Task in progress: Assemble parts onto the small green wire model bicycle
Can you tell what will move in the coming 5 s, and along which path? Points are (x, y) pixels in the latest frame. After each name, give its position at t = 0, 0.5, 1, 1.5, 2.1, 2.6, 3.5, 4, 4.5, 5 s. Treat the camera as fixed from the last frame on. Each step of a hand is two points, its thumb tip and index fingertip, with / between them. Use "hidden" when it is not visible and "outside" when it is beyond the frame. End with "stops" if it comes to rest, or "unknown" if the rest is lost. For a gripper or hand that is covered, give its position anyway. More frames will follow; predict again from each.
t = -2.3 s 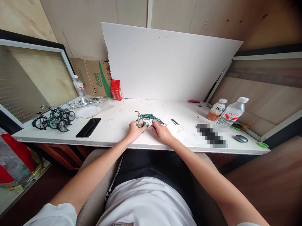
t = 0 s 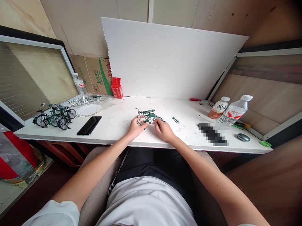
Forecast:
small thin screwdriver: (154, 124) (156, 124) (156, 125) (156, 125) (157, 127) (157, 127) (157, 128) (157, 129) (157, 130) (157, 132)
left hand: (150, 123)/(146, 117) (153, 126)/(149, 122) (152, 126)/(149, 123) (153, 126)/(149, 123) (152, 125)/(148, 122) (151, 125)/(148, 122) (150, 124)/(147, 122) (152, 125)/(148, 122) (150, 122)/(146, 119) (152, 123)/(151, 122)

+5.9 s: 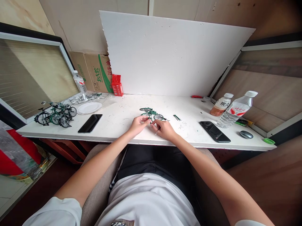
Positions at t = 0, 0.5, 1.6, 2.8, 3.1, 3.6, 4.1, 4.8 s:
small thin screwdriver: (157, 131) (158, 127) (170, 113) hidden hidden hidden hidden (176, 122)
left hand: (151, 120)/(150, 118) (148, 116)/(146, 116) (147, 116)/(143, 116) (148, 116)/(144, 116) (148, 117)/(144, 116) (148, 117)/(145, 116) (149, 118)/(146, 116) (151, 122)/(149, 118)
right hand: (152, 125)/(153, 126) (152, 126)/(153, 124) (171, 110)/(171, 115) (162, 121)/(161, 118) (162, 119)/(162, 119) (158, 112)/(159, 114) (158, 110)/(157, 112) (153, 119)/(155, 119)

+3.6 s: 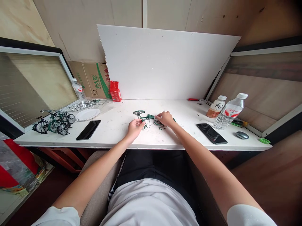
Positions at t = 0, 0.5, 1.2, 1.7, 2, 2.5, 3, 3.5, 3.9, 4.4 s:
left hand: (146, 122)/(143, 121) (146, 122)/(143, 121) (149, 126)/(147, 122) (151, 127)/(149, 124) (150, 127)/(149, 123) (150, 127)/(150, 124) (150, 126)/(150, 123) (150, 126)/(150, 123) (150, 125)/(148, 123) (147, 122)/(145, 121)
right hand: (155, 116)/(157, 118) (155, 114)/(154, 116) (151, 123)/(152, 123) (151, 122)/(151, 124) (152, 122)/(152, 123) (152, 123)/(151, 122) (151, 124)/(150, 122) (152, 124)/(149, 123) (156, 126)/(150, 120) (162, 122)/(159, 120)

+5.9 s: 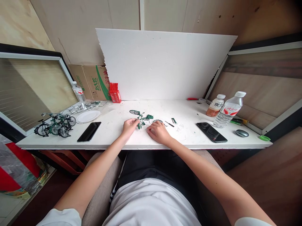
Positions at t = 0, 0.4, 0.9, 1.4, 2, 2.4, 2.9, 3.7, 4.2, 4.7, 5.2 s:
small green model bicycle: (141, 119) (141, 118) (142, 118) (142, 118) (143, 120) (147, 121) stops
left hand: (140, 120)/(139, 120) (140, 120)/(139, 120) (140, 120)/(140, 120) (141, 121)/(140, 121) (144, 122)/(142, 121) (149, 125)/(147, 123) stops
right hand: (148, 131)/(147, 131) (149, 130)/(149, 132) (148, 130)/(148, 132) (147, 132)/(148, 133) (150, 128)/(149, 131) (150, 123)/(151, 126) stops

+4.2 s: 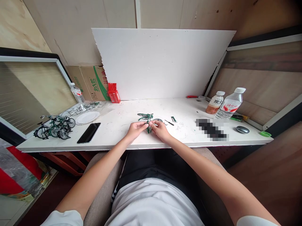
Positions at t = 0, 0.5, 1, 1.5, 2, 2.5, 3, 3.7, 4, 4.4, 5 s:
small thin screwdriver: (169, 122) (169, 122) (169, 122) (170, 122) (170, 121) (168, 120) (165, 113) (154, 122) stops
right hand: (149, 122)/(149, 125) (149, 122)/(149, 125) (149, 123)/(149, 125) (158, 118)/(158, 120) (170, 122)/(171, 124) (171, 121)/(170, 123) (168, 114)/(167, 115) (158, 123)/(154, 122) stops

